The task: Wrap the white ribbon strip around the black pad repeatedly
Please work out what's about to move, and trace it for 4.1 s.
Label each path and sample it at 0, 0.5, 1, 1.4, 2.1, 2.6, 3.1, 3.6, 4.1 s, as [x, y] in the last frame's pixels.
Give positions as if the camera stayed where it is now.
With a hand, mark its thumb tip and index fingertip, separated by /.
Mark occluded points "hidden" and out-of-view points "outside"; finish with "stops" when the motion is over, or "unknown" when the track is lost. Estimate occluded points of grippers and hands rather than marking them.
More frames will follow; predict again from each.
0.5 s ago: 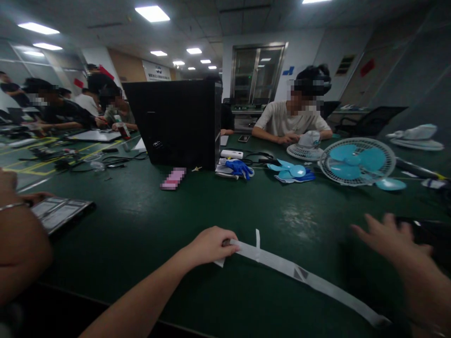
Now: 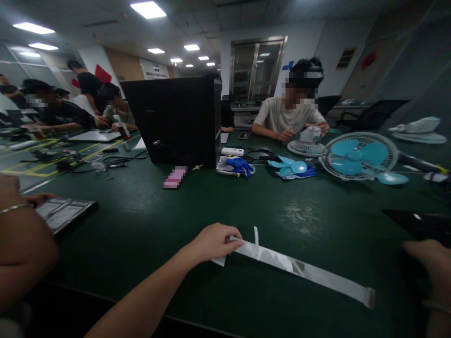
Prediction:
black glossy pad: hidden [358, 215] [263, 213] [256, 226] [254, 221] stops
white flat ribbon strip: [296, 268] [294, 264] [284, 270] [279, 274] [281, 249] [279, 234] stops
left hand: [242, 243]/[242, 244] [241, 244]/[243, 244] [239, 244]/[234, 246] [232, 245]/[231, 246] [237, 232]/[236, 236] [234, 219]/[235, 223] [234, 230]/[232, 228] [235, 226]/[230, 220] [228, 211]/[225, 213]

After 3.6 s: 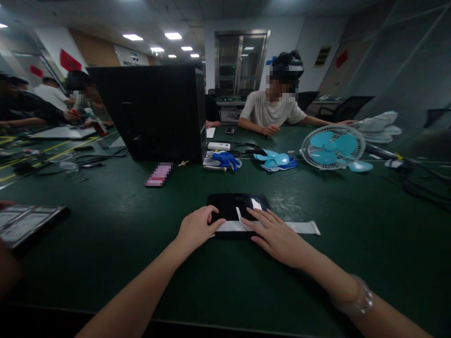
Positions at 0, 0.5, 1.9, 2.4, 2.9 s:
black glossy pad: [240, 214] [240, 214] hidden hidden [397, 194]
white flat ribbon strip: [264, 226] [264, 226] hidden hidden [389, 206]
left hand: [222, 221]/[217, 214] [214, 206]/[212, 208] [212, 212]/[213, 210] stops
right hand: [254, 239]/[241, 223] [260, 236]/[252, 208] unknown

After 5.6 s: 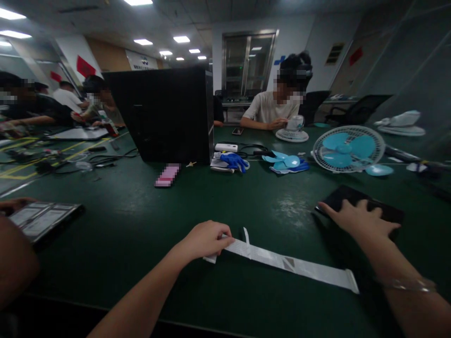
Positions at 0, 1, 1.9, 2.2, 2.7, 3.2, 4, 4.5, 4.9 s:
black glossy pad: [361, 212] [257, 230] [254, 219] stops
white flat ribbon strip: [288, 264] [289, 287] [285, 254] [276, 234] [274, 226] [276, 231] [276, 236] stops
left hand: [234, 241]/[232, 245] [232, 240]/[226, 243] [231, 226]/[228, 234] [231, 220]/[231, 228] [226, 216]/[228, 224] [231, 220]/[234, 225] [227, 227]/[226, 223] [228, 229]/[226, 220] [237, 236]/[235, 234]
right hand: [322, 201]/[342, 204] [271, 282]/[251, 244] [274, 250]/[256, 224] [279, 241]/[254, 229] [291, 237]/[265, 218] [275, 237]/[255, 223] [268, 239]/[252, 231] [265, 245]/[252, 231] [265, 246]/[252, 230]

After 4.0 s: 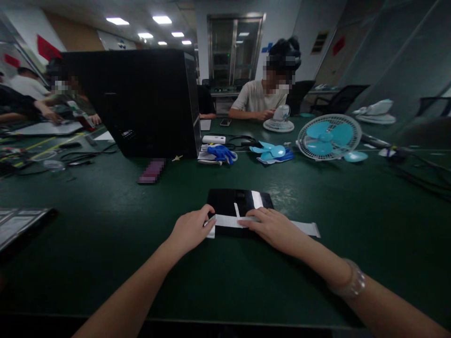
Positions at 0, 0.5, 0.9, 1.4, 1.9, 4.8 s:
black glossy pad: [241, 210] [241, 210] [241, 210] [241, 210] [242, 211] [427, 211]
left hand: [215, 219]/[214, 215] [216, 221]/[214, 213] [224, 228]/[223, 225] [223, 225]/[222, 219] [208, 202]/[213, 204] [206, 202]/[212, 202]
right hand: [255, 228]/[239, 221] [252, 234]/[239, 221] [251, 235]/[239, 221] [253, 238]/[242, 210] [261, 240]/[252, 204] unknown

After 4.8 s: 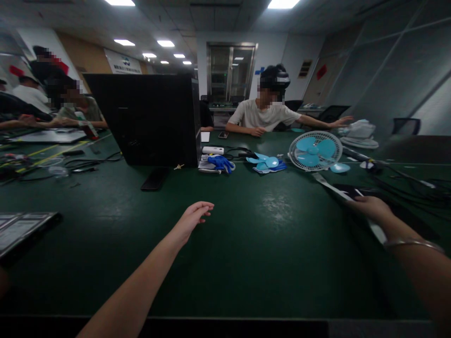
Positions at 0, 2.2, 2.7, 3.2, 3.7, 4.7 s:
black glossy pad: [384, 208] hidden [260, 195] [233, 219] stops
white flat ribbon strip: hidden [259, 226] [269, 261] [264, 259] [255, 232] [254, 229]
left hand: [209, 206]/[213, 206] [221, 227]/[224, 228] [223, 239]/[226, 242] [221, 236]/[221, 240] [220, 223]/[221, 228] [214, 220]/[210, 227]

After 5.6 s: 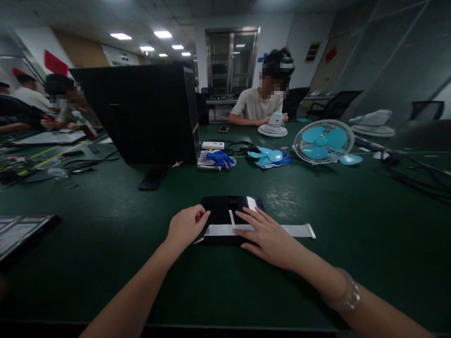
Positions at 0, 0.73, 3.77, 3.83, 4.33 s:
black glossy pad: [232, 218] [233, 218] [439, 215] stops
white flat ribbon strip: [256, 230] [257, 230] [326, 196] [307, 200] [276, 238]
left hand: [209, 213]/[205, 219] [208, 212]/[204, 219] [209, 206]/[217, 208] [207, 204]/[220, 209] [222, 224]/[223, 230]
right hand: [244, 246]/[233, 231] [247, 247]/[237, 213] [323, 198]/[308, 184] [309, 207]/[293, 192] [282, 251]/[262, 232]

